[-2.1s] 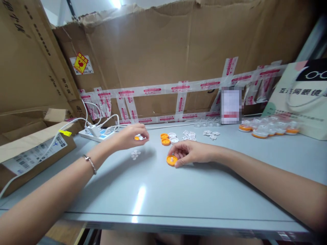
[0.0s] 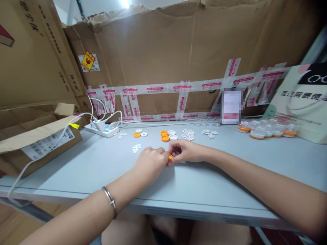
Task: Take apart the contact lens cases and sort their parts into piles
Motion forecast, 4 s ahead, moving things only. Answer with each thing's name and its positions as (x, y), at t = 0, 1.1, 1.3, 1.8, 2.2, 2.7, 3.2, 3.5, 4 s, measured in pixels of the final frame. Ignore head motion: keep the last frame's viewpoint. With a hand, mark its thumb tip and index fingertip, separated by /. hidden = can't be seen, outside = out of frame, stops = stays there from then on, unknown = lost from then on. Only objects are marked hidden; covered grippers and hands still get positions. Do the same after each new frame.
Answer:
orange case lid: (170, 159) (170, 158) (170, 158) (167, 159) (167, 159) (167, 158) (168, 159) (167, 157) (144, 127)
left hand: (164, 160)/(163, 163) (167, 157)/(163, 162) (168, 157)/(162, 160) (119, 143)/(119, 145) (121, 141)/(120, 144) (133, 141)/(133, 142) (171, 166)/(172, 156) (169, 163)/(170, 156) (145, 130)/(146, 124)
right hand: (169, 167)/(171, 158) (170, 166)/(172, 158) (169, 166)/(171, 158) (169, 167)/(169, 159) (169, 166)/(169, 158) (168, 167)/(168, 157) (172, 169)/(168, 154) (173, 168)/(167, 151) (171, 165)/(168, 150)

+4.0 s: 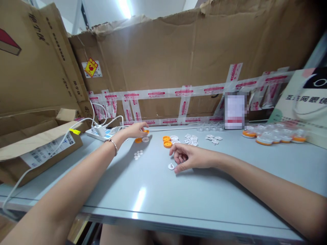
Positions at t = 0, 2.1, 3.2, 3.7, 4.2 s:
orange case lid: (146, 132) (143, 138) stops
orange case lid: hidden (243, 152) (170, 165) hidden hidden
white round inner cap: hidden (243, 148) (171, 161) (172, 157) (172, 158)
clear plastic case cup: hidden (244, 142) (172, 154) stops
left hand: (147, 135)/(148, 129) (121, 142)/(122, 143) (171, 176)/(168, 157) (175, 168)/(170, 160) (175, 168)/(169, 164)
right hand: (175, 174)/(171, 157) (229, 144)/(235, 144) (166, 161)/(171, 154) stops

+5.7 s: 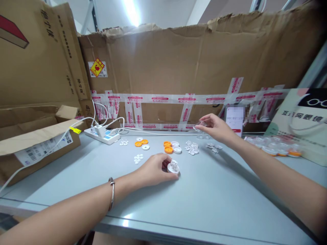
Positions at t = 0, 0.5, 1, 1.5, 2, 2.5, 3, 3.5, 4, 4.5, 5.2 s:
clear plastic case cup: (198, 127) (191, 133) hidden hidden hidden hidden hidden hidden hidden hidden hidden
white lens basket stem: (174, 164) (174, 164) (174, 164) (174, 163) (174, 162) (174, 158) (174, 158) (179, 146) (182, 144) (179, 147) (176, 148)
left hand: (178, 179)/(174, 168) (178, 179)/(174, 168) (178, 178)/(174, 168) (179, 179)/(173, 168) (179, 177)/(174, 167) (178, 172)/(173, 166) (178, 172)/(173, 166) (178, 172)/(176, 163) (176, 147)/(181, 143) (183, 149)/(183, 147) (178, 154)/(180, 149)
right hand: (195, 126)/(199, 122) (190, 135)/(190, 131) (184, 129)/(184, 130) (173, 167)/(172, 166) (176, 167)/(171, 167) (176, 162)/(171, 164) (176, 160)/(171, 162) (181, 152)/(176, 141) (183, 148)/(187, 147) (180, 150)/(183, 154) (180, 154)/(173, 147)

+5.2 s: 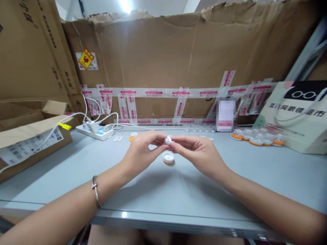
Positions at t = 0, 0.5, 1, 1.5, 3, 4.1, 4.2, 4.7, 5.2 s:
white lens basket stem: (168, 140) (170, 145) (170, 149) (169, 146) (160, 133) (161, 133) (162, 135) (165, 141) (169, 142)
left hand: (170, 146)/(172, 141) (170, 149)/(171, 151) (168, 151)/(171, 152) (168, 150)/(170, 151) (161, 135)/(163, 131) (160, 138)/(164, 133) (161, 139)/(165, 135) (165, 144)/(170, 141) (166, 145)/(169, 144)
right hand: (172, 146)/(165, 140) (172, 151)/(164, 145) (171, 148)/(168, 152) (168, 146)/(167, 147) (189, 131)/(191, 135) (160, 135)/(161, 135) (162, 135)/(161, 136) (169, 139)/(166, 143) (168, 139)/(167, 142)

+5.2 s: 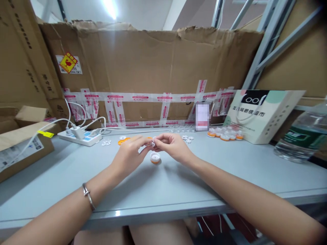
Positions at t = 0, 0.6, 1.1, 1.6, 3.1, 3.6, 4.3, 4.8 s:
white lens basket stem: (153, 144) (154, 145) (154, 145) (150, 142) (190, 136) hidden hidden hidden
left hand: (151, 146)/(154, 145) (152, 147)/(155, 145) (153, 149)/(155, 147) (151, 145)/(153, 141) (155, 149)/(155, 142) (152, 148)/(154, 148) (158, 165)/(152, 159) (158, 168)/(153, 162)
right hand: (152, 141)/(152, 143) (153, 144)/(153, 147) (152, 147)/(153, 147) (174, 135)/(175, 135) (190, 136)/(191, 135) (186, 132)/(189, 134) (152, 165)/(155, 158) (152, 165)/(155, 159)

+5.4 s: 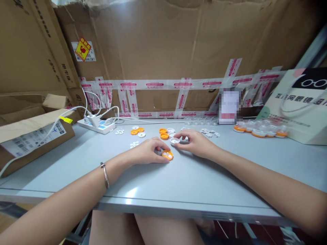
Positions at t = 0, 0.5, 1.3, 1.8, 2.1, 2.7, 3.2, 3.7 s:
small white gear: (167, 155) (166, 155) hidden hidden hidden (129, 144) hidden hidden
left hand: (169, 161)/(171, 154) (169, 161)/(170, 153) (166, 157)/(165, 156) (166, 157)/(163, 157) (162, 155)/(162, 158) (126, 145)/(127, 148) (135, 148)/(133, 152) (166, 156)/(167, 158)
right hand: (175, 143)/(173, 139) (176, 142)/(175, 136) (167, 162)/(168, 156) stops

